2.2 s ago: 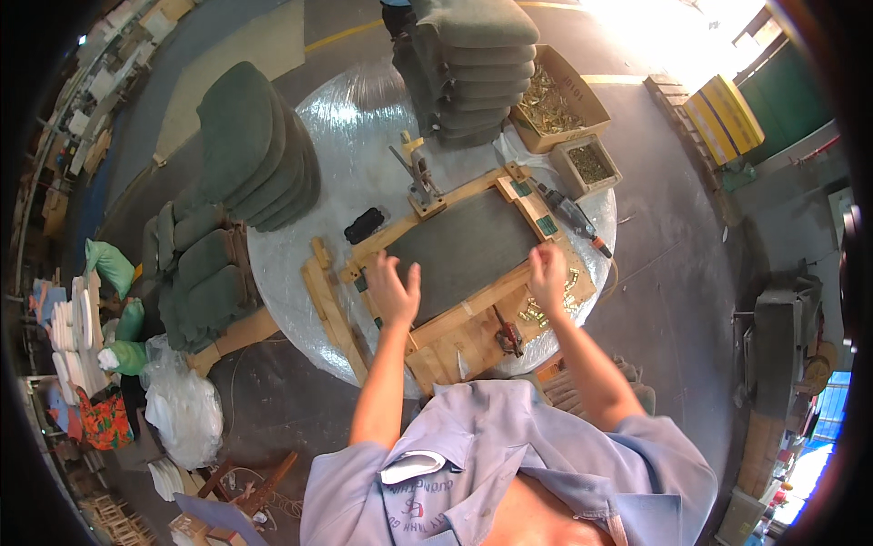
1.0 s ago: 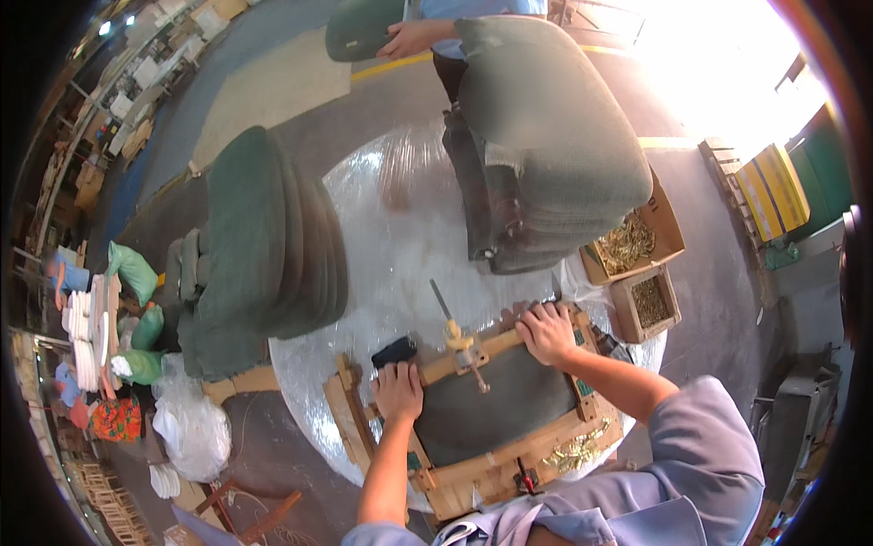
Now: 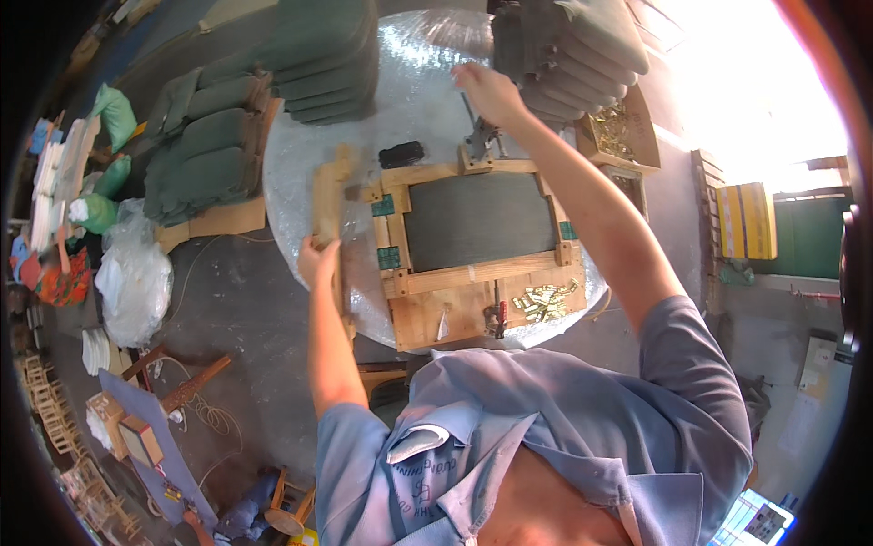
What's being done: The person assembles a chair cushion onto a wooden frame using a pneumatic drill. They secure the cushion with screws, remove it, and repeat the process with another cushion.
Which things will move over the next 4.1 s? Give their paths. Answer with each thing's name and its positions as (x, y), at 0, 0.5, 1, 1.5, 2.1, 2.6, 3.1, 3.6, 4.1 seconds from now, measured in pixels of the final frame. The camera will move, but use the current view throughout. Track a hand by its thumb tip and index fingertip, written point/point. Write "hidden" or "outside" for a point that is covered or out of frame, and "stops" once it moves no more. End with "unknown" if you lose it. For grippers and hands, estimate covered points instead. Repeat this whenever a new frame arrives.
wooden bar with drilled holes: (327, 227) (450, 230) (479, 194) (494, 190) (484, 191) (484, 193) (473, 208) (465, 191) (482, 186)
left hand: (338, 240)/(316, 238) (440, 280)/(421, 247) (519, 186)/(523, 179) (505, 203)/(495, 185) (489, 200)/(482, 182) (490, 203)/(480, 184) (488, 210)/(479, 191) (463, 194)/(450, 175) (363, 225)/(360, 233)
right hand: (456, 72)/(460, 73) (460, 81)/(464, 86) (461, 75)/(468, 81) (465, 73)/(474, 80) (466, 76)/(475, 81) (464, 66)/(469, 68) (455, 94)/(459, 104) (514, 115)/(513, 116) (564, 202)/(565, 210)

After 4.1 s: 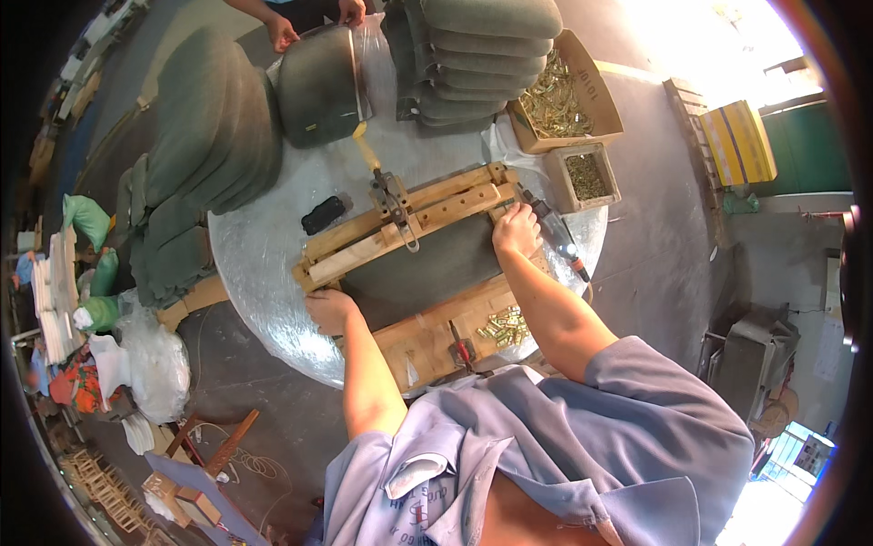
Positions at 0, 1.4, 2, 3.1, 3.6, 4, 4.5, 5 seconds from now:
pneumatic screwdriver: (555, 232) (555, 232) (555, 232) (555, 232) (548, 225) (537, 213) (555, 233) (555, 233)
small brass bracket: hidden hidden (528, 292) (498, 332) (496, 316) (495, 304) (493, 287) (488, 229)
left hand: (313, 294)/(314, 298) (444, 356)/(433, 349) (463, 350)/(438, 341) (493, 325)/(503, 327) (456, 317)/(462, 313) (462, 320)/(461, 315) (484, 283)/(486, 280) (403, 284)/(391, 267)
right hand: (516, 206)/(521, 211) (528, 328)/(535, 312) (530, 291)/(535, 281) (505, 336)/(505, 331) (559, 228)/(542, 236) (551, 213)/(542, 217) (502, 287)/(494, 275) (495, 234)/(494, 234)

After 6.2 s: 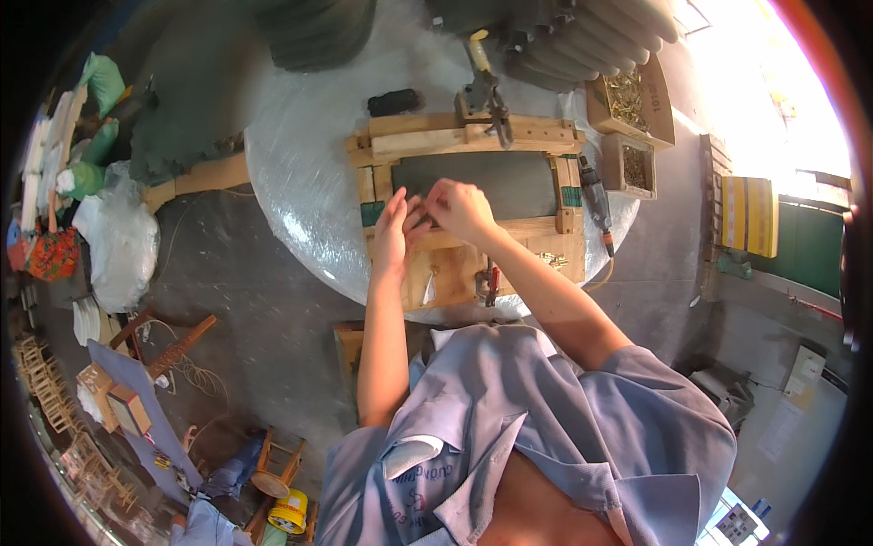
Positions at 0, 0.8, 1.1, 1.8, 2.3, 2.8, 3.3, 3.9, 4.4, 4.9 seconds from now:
pneumatic screwdriver: (596, 201) (596, 201) (596, 201) (594, 191) (619, 261) (681, 256) (665, 199) (684, 234) (699, 286) (678, 305)
small brass bracket: (420, 209) (401, 165) hidden hidden hidden hidden hidden hidden hidden hidden
left hand: (399, 199)/(403, 190) (341, 266)/(348, 261) (342, 284)/(346, 281) (481, 246)/(483, 246) (612, 228)/(605, 233) (605, 242)/(591, 253) (499, 244)/(496, 252) (590, 188)/(587, 200) (638, 179)/(623, 198) (556, 184)/(585, 194)
right hand: (429, 203)/(434, 202) (398, 167)/(411, 171) (473, 175)/(480, 171) (587, 208)/(599, 196) (610, 299)/(616, 286) (676, 239)/(681, 232) (655, 181)/(663, 181) (680, 220)/(687, 216) (690, 276)/(701, 257) (663, 297)/(680, 271)

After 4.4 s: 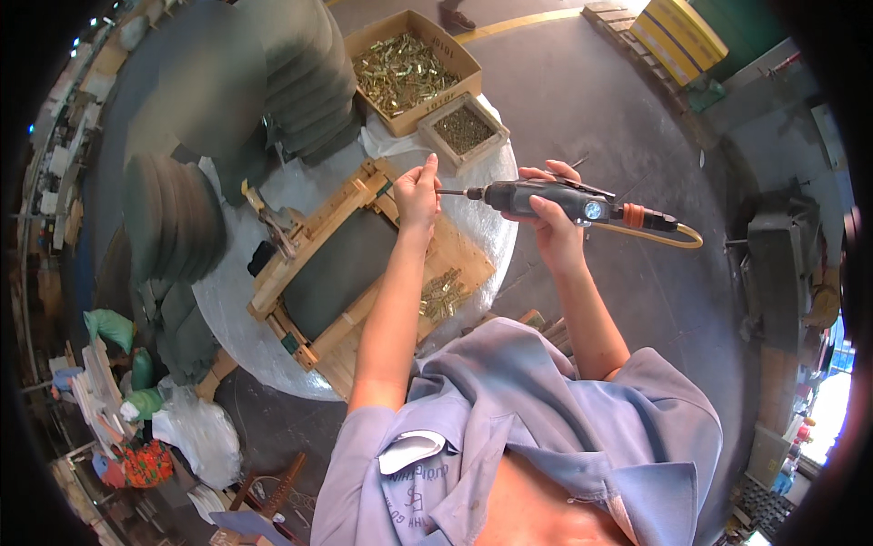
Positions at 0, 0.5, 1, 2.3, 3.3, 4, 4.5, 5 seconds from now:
pneumatic screwdriver: (548, 202) (511, 265) (501, 275) (479, 230) (347, 189) (366, 205) stops
left hand: (428, 156)/(435, 184) (370, 232)/(401, 215) (381, 234)/(418, 219) (397, 260)/(403, 257) (389, 234)/(386, 216) (393, 239)/(392, 208) stops
right hand: (534, 200)/(546, 160) (505, 257)/(515, 208) (494, 262)/(506, 215) (490, 222)/(488, 186) (363, 198)/(359, 174) (380, 209)/(378, 179) stops

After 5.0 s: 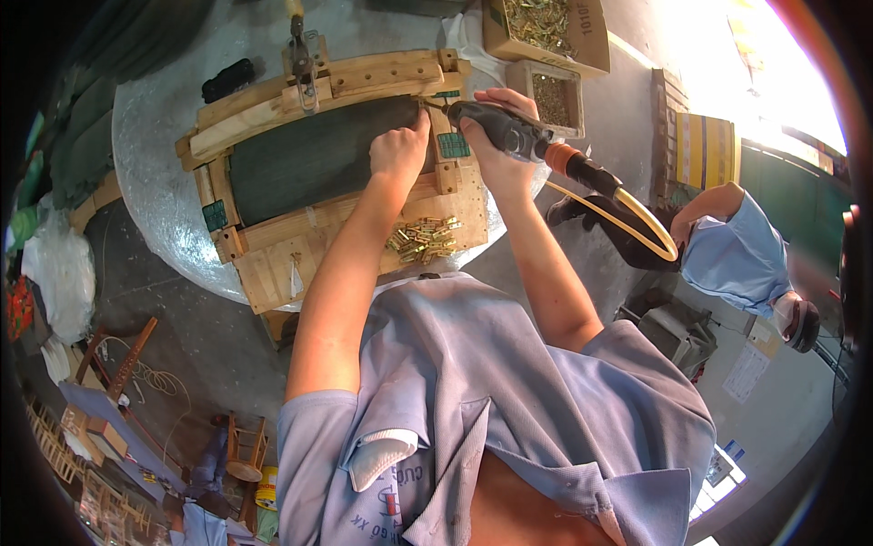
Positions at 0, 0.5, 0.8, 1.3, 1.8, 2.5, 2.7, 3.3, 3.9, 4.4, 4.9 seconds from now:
pneumatic screwdriver: (507, 132) (478, 71) (466, 59) (559, 249) (563, 292) (575, 289) (576, 287) (559, 193) (523, 133) (510, 117) (475, 48)
handful of small screws: hidden hidden hidden (387, 193) (405, 213) hidden hidden hidden hidden hidden hidden
left hand: (407, 143)/(422, 112) (406, 142)/(421, 111) (410, 134)/(418, 109) (372, 161)/(401, 145) (396, 178)/(424, 166) (403, 186)/(420, 189) (406, 182)/(419, 185) (415, 150)/(412, 140) (408, 141)/(417, 121) (410, 140)/(417, 121) (412, 135)/(414, 120)
right hand: (464, 121)/(492, 93) (438, 83)/(452, 62) (433, 83)/(446, 60) (529, 246)/(563, 203) (530, 286)/(572, 247) (554, 283)/(587, 245) (553, 281)/(587, 243) (531, 177)/(564, 152) (480, 122)/(509, 98) (471, 105)/(494, 81) (440, 76)/(455, 51)

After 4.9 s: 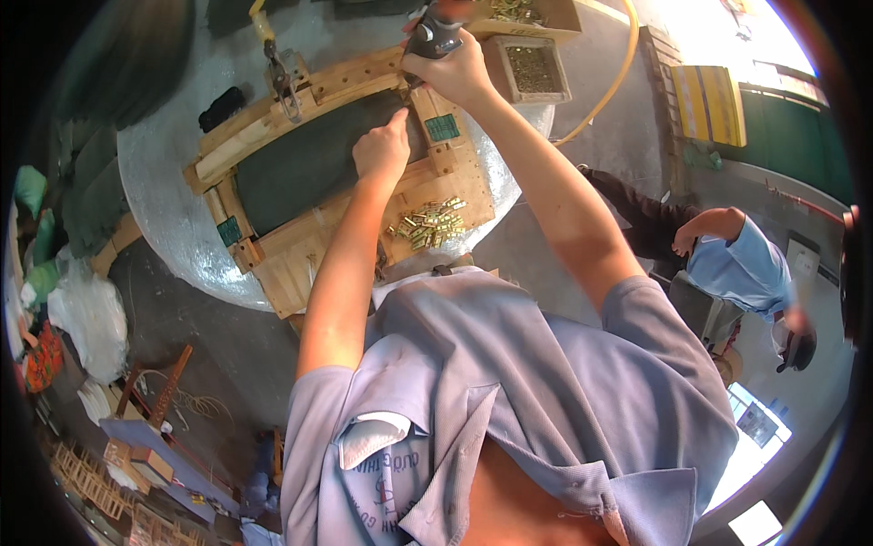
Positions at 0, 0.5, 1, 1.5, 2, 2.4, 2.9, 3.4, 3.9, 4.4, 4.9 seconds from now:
pneumatic screwdriver: (436, 33) (535, 246) (466, 303) (419, 322) (358, 254) (265, 180) (255, 176) (240, 191) (216, 170) (264, 201) (291, 308)
handful of small screws: hidden (371, 201) (337, 230) hidden hidden hidden hidden hidden hidden hidden (235, 242)
left hand: (402, 126)/(402, 112) (339, 174)/(371, 155) (309, 197)/(350, 181) (288, 222)/(306, 224) (260, 208)/(280, 204) (256, 202)/(258, 182) (265, 203)/(261, 180) (268, 200)/(261, 178) (270, 201)/(262, 178) (223, 214)/(233, 198) (200, 228)/(225, 201)
right hand: (410, 65)/(420, 40) (511, 243)/(546, 201) (431, 298)/(479, 251) (388, 317)/(436, 269) (329, 249)/(375, 196) (239, 185)/(256, 140) (229, 184)/(242, 143) (218, 197)/(218, 164) (198, 186)/(196, 161) (233, 210)/(248, 155) (265, 306)/(284, 255)

